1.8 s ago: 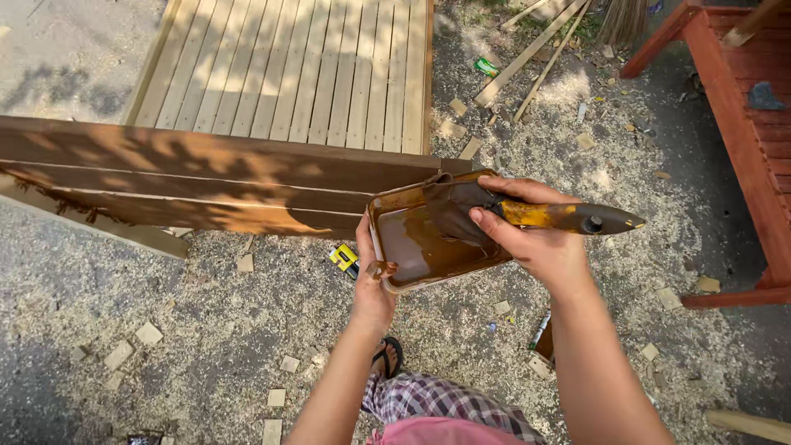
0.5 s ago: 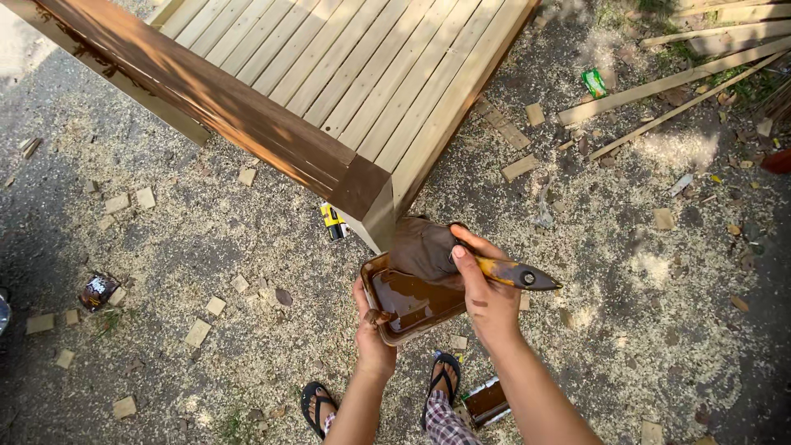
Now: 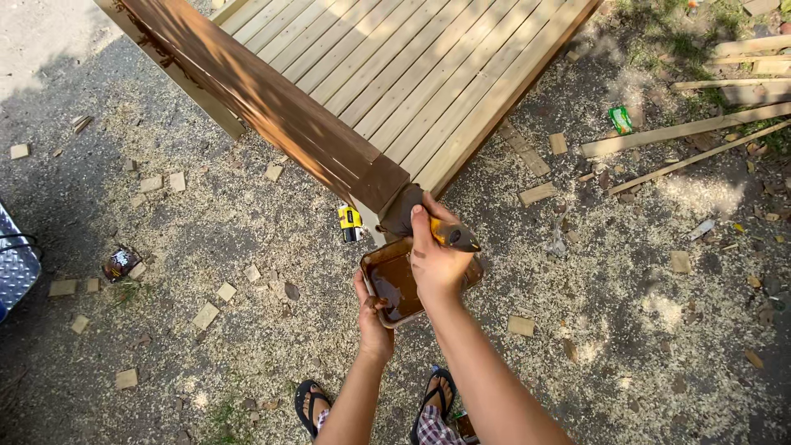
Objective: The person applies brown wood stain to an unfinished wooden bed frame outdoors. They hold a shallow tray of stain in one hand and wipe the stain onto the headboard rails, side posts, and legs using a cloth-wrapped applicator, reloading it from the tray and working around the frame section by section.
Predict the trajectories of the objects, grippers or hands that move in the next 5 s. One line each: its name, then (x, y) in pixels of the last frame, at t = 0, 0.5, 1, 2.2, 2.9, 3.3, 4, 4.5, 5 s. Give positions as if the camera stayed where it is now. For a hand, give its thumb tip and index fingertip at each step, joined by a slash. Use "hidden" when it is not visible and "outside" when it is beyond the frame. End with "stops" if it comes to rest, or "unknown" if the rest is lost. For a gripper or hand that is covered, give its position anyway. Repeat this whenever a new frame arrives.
shallow plastic stain tray: (405, 281) (407, 275) (403, 289) (407, 276) (417, 270) (419, 271) (417, 271) (415, 275) (403, 284)
cloth-wrapped brush with yellow handle: (430, 225) (502, 230) (449, 245) (467, 225) (483, 207) (481, 207) (490, 219) (470, 234) (452, 248)
right hand: (421, 211)/(426, 198) (504, 213)/(506, 199) (447, 239)/(460, 226) (469, 219)/(481, 210) (483, 199)/(494, 190) (478, 199)/(489, 189) (488, 207)/(499, 197) (466, 219)/(475, 209) (446, 235)/(455, 224)

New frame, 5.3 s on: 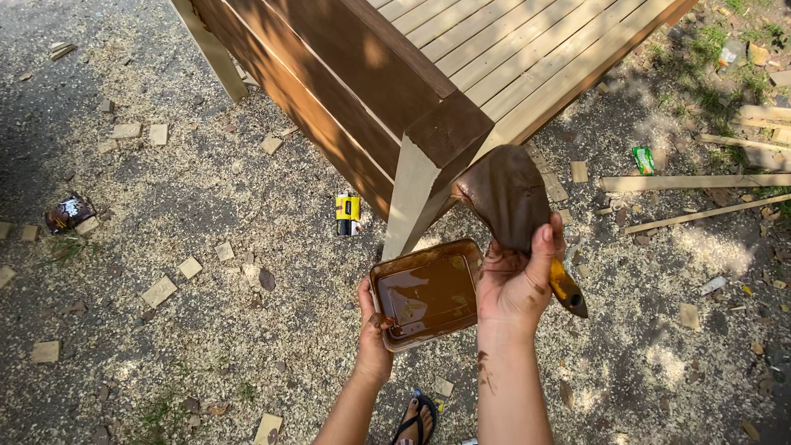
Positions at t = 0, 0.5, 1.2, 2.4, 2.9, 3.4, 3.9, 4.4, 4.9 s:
shallow plastic stain tray: (428, 294) (417, 300) (438, 309) (409, 282) (408, 287) hidden hidden hidden hidden
cloth-wrapped brush with yellow handle: (538, 241) (523, 268) (488, 287) (418, 265) (417, 283) (436, 267) (460, 200) (442, 244) (596, 94)
left hand: (391, 315)/(374, 272) (374, 323)/(363, 278) (405, 319)/(397, 291) (388, 291)/(374, 283) (366, 273)/(352, 250) (377, 240)/(353, 202) (385, 210)/(363, 155) (365, 225)/(342, 176) (375, 167)/(352, 123)
right hand: (541, 233)/(549, 220) (517, 256)/(531, 241) (474, 293)/(472, 278) (412, 274)/(407, 264) (407, 292)/(399, 283) (436, 266)/(430, 258) (458, 187)/(454, 191) (439, 243)/(422, 241) (545, 99)/(559, 67)

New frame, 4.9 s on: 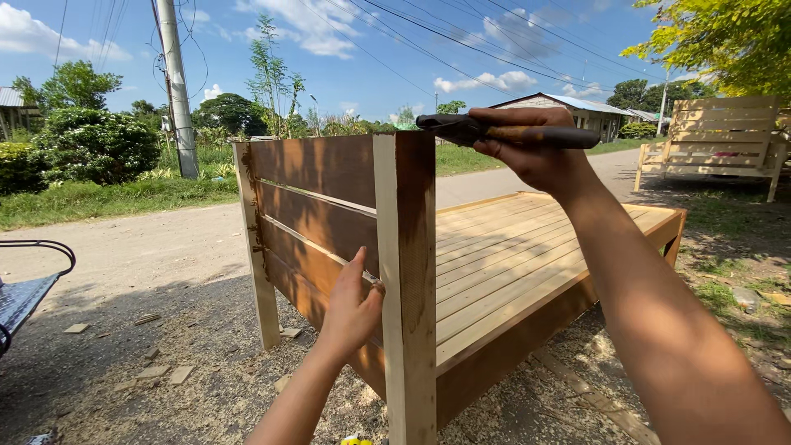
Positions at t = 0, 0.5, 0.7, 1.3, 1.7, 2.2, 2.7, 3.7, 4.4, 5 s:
cloth-wrapped brush with yellow handle: (501, 131) (469, 341) (467, 332) (443, 190) (448, 435) (471, 237) (466, 291) (476, 129) (442, 427) outside
left hand: (377, 283)/(359, 244) (383, 234)/(378, 215) (380, 237)/(379, 217) (351, 223)/(382, 217) (355, 231)/(377, 222) (369, 279)/(380, 263) (368, 283)/(378, 266) (374, 286)/(385, 269) (374, 341)/(376, 317) (379, 401)/(371, 378)
right hand: (474, 148)/(467, 117) (459, 345)/(444, 324) (466, 342)/(441, 328) (437, 194)/(431, 168) (439, 440)/(427, 422) (460, 249)/(451, 232) (453, 298)/(452, 278) (453, 137)/(452, 123) (442, 431)/(433, 416) outside

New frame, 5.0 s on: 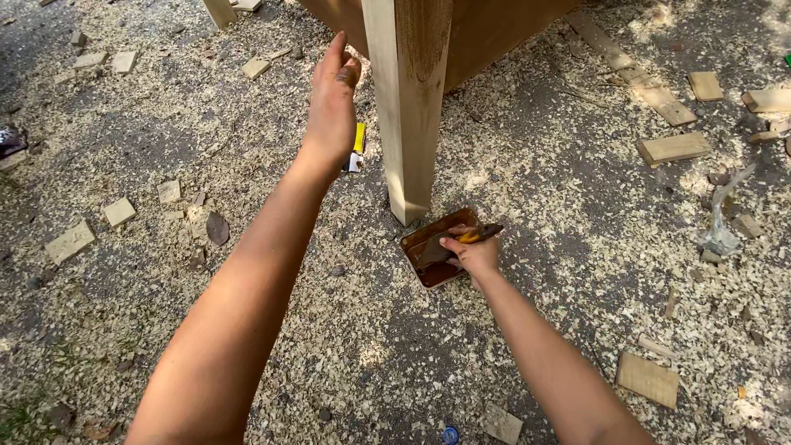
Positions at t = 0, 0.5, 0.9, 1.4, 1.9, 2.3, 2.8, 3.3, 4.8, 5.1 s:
cloth-wrapped brush with yellow handle: (455, 242) (470, 248) (475, 143) hidden (450, 147) outside outside outside (478, 7) outside
left hand: (355, 43)/(342, 12) (362, 53)/(356, 24) (340, 17)/outside outside outside outside outside outside outside outside
right hand: (434, 233)/(446, 222) (454, 236)/(471, 232) (467, 156)/(453, 129) unknown

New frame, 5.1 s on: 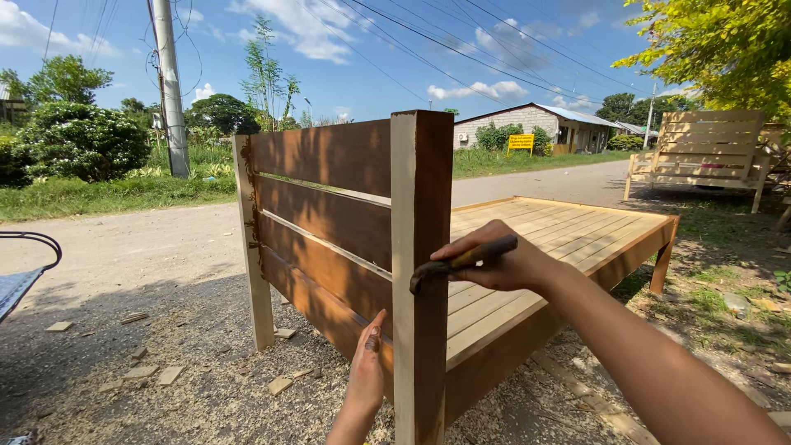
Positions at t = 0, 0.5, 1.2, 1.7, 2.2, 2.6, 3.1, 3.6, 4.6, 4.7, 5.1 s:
cloth-wrapped brush with yellow handle: (457, 262) (498, 161) (520, 205) (495, 305) (506, 266) (472, 395) (468, 156) (461, 325) outside outside outside
left hand: (370, 327)/(384, 311) (374, 308)/(385, 293) (394, 310)/(394, 284) (394, 309)/(394, 282) (386, 307)/(394, 282) (391, 302)/(397, 278) (369, 286)/(385, 271) (380, 330)/(385, 307) outside/(390, 427) outside/(388, 435) outside/(391, 430)
right hand: (454, 280)/(440, 260) (474, 170)/(480, 140) (503, 204)/(498, 184) (485, 305)/(481, 290) (488, 269)/(495, 245) (464, 391)/(454, 364) (453, 157)/(457, 124) (455, 324)/(443, 302) outside outside outside

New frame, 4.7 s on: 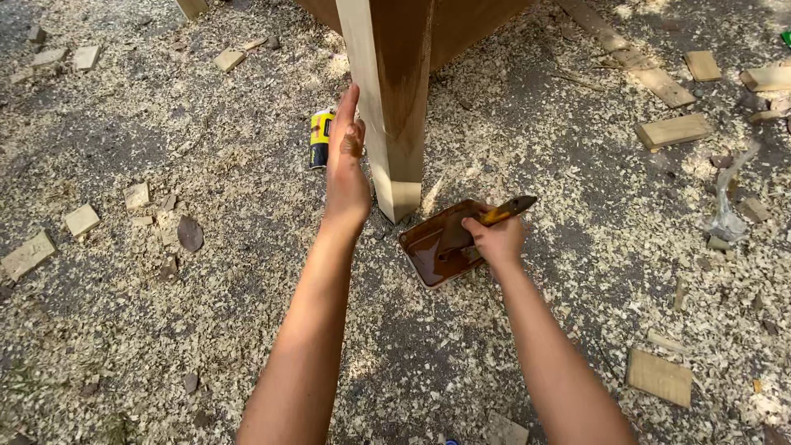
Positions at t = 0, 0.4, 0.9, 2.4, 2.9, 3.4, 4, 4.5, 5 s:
cloth-wrapped brush with yellow handle: (482, 220) (475, 198) outside outside (503, 72) outside outside (486, 74) (489, 104)
left hand: (346, 126)/(353, 87) (345, 116)/(355, 79) (331, 92)/(343, 54) (341, 59)/(353, 16) stops
right hand: (461, 218)/(473, 206) (451, 196)/(459, 173) outside outside (473, 70)/(487, 36) outside outside (460, 84)/(467, 52) (457, 97)/(467, 66)

